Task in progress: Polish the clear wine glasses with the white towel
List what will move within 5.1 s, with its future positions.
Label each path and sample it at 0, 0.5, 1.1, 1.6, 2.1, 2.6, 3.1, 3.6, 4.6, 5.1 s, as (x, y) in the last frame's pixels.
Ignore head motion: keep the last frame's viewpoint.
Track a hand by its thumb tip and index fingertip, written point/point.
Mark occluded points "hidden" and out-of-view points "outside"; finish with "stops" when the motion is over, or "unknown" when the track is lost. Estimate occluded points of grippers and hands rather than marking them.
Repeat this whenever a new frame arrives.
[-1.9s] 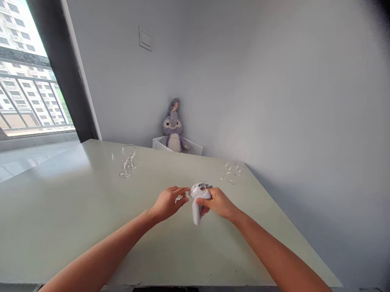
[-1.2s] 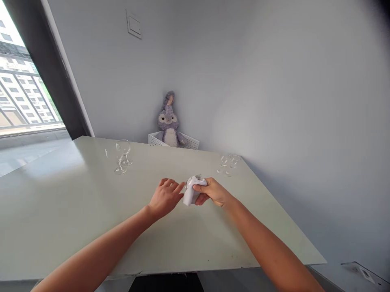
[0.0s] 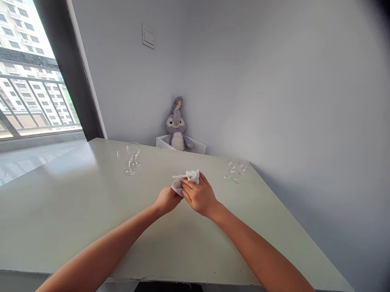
white towel: (185, 181) (195, 174) (186, 187) (180, 200) (192, 186) (188, 189) (172, 222) (172, 222) (172, 222) (169, 221)
clear wine glass: (185, 180) (189, 179) (188, 177) (175, 181) (165, 176) (172, 172) (174, 169) (226, 175) (240, 176) (243, 178)
left hand: (182, 196)/(179, 202) (183, 190)/(184, 179) (178, 194)/(180, 175) (181, 181)/(182, 179) (168, 171)/(165, 173) (173, 171)/(175, 171) (180, 171)/(170, 162) (185, 183)/(180, 167) (135, 173)/(125, 171) (135, 161)/(122, 161)
right hand: (183, 192)/(178, 187) (201, 173)/(199, 174) (182, 188)/(180, 186) (184, 190)/(181, 196) (188, 197)/(186, 186) (193, 184)/(190, 192) (186, 200)/(188, 195) (217, 183)/(216, 184) (234, 186)/(234, 186) (176, 231)/(166, 233)

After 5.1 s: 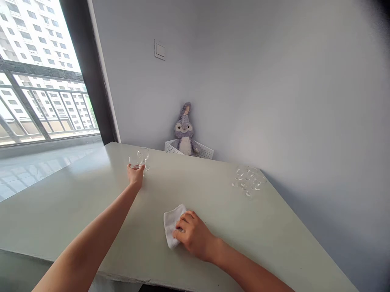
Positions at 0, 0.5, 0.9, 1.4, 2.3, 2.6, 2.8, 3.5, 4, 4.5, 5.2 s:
white towel: (174, 225) (195, 197) (195, 201) (191, 215) (194, 210) (194, 211) (194, 214) (200, 218) (204, 223) (226, 200) (201, 196)
clear wine glass: (136, 165) (164, 177) (184, 176) (203, 186) (198, 201) (197, 198) (196, 201) (199, 209) (206, 214) (194, 202) (209, 184)
left hand: (145, 165)/(134, 164) (172, 177)/(168, 176) (188, 185)/(184, 183) (194, 189)/(195, 184) (192, 207)/(196, 193) (189, 201)/(194, 189) (189, 207)/(194, 191) (196, 212)/(191, 215) (198, 216)/(195, 216) (190, 204)/(189, 209) (197, 191)/(201, 178)
right hand: (181, 236)/(172, 237) (207, 187)/(202, 187) (219, 188)/(202, 190) (202, 200)/(199, 201) (195, 209)/(190, 207) (205, 202)/(195, 199) (203, 217)/(193, 207) (205, 222)/(203, 223) (208, 228)/(205, 232) (230, 220)/(221, 201) (209, 189)/(200, 189)

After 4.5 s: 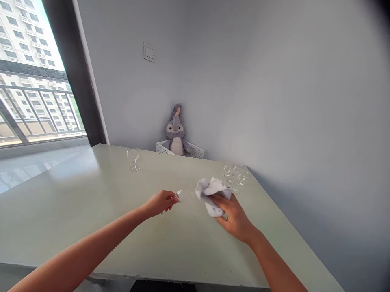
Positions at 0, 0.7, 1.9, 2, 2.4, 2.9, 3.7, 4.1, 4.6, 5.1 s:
white towel: (212, 195) (189, 193) (196, 186) (196, 189) (195, 209) (194, 224) (194, 224) (194, 224) (190, 222) (196, 222)
clear wine glass: (182, 197) (195, 179) (184, 182) (183, 183) (184, 178) (202, 183) (227, 176) stops
left hand: (179, 201)/(178, 206) (186, 188)/(189, 176) (184, 179)/(182, 179) (188, 182)/(180, 177) (190, 181)/(180, 171) (208, 194)/(201, 176) (164, 184)/(161, 178) (162, 183)/(159, 178) (137, 169)/(128, 168) (146, 161)/(139, 158)
right hand: (215, 212)/(206, 195) (196, 185)/(188, 185) (197, 191)/(196, 181) (201, 185)/(198, 180) (201, 192)/(198, 202) (202, 192)/(199, 192) (227, 183)/(227, 186) (229, 186)/(232, 188) (184, 240)/(180, 225) (198, 197)/(198, 205)

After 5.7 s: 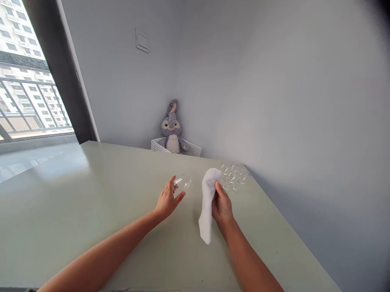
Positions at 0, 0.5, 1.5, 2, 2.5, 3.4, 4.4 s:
white towel: (208, 203) (183, 205) (194, 209) (189, 208) (209, 181) (182, 198) (183, 194)
clear wine glass: (180, 184) (187, 192) (191, 197) (187, 200) (174, 181) (189, 186) (168, 185)
left hand: (183, 192)/(176, 177) (179, 200)/(182, 184) (185, 203)/(184, 202) (183, 203)/(175, 211) (174, 186)/(169, 195) (180, 197)/(183, 183) (172, 181)/(176, 187)
right hand: (217, 182)/(211, 181) (181, 202)/(178, 197) (196, 203)/(192, 206) (192, 212)/(191, 210) (206, 193)/(206, 183) (189, 194)/(185, 191) (182, 208)/(180, 195)

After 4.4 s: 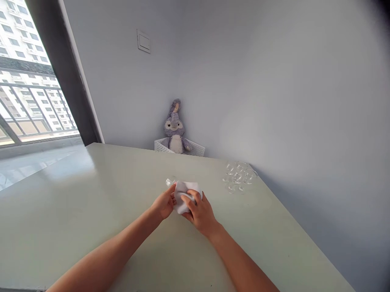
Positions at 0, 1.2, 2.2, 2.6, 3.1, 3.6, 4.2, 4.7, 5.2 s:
white towel: (187, 195) (183, 222) (179, 228) (181, 224) (196, 207) (197, 219) (191, 218) (199, 183) (143, 159)
clear wine glass: (173, 187) (169, 181) (245, 190) stops
left hand: (176, 182)/(180, 188) (179, 186)/(171, 175) (183, 201)/(183, 195) (187, 198)/(182, 202) (178, 205)/(184, 204) (178, 186)/(180, 193) (192, 212)/(195, 199) (209, 198)/(205, 185) (153, 167)/(149, 162)
right hand: (187, 210)/(185, 196) (188, 215)/(188, 208) (241, 193)/(241, 194) (210, 231)/(210, 218) (206, 211)/(203, 207) (226, 206)/(225, 211) (203, 250)/(196, 238) (208, 246)/(205, 252) (209, 243)/(206, 250)

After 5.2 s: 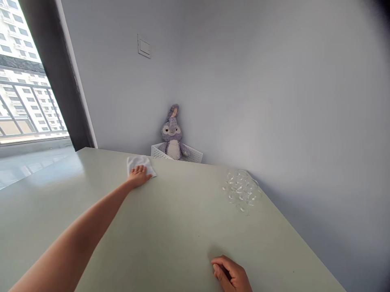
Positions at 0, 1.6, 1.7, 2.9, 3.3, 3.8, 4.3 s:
white towel: (140, 167) hidden (109, 180) (205, 182) (205, 182) (261, 262) (269, 245)
right hand: (215, 263)/(211, 271) (216, 263)/(212, 266) (216, 264)/(212, 267) (196, 182)/(203, 177) (196, 184)/(200, 177) (254, 269)/(249, 243) (254, 241)/(260, 230)

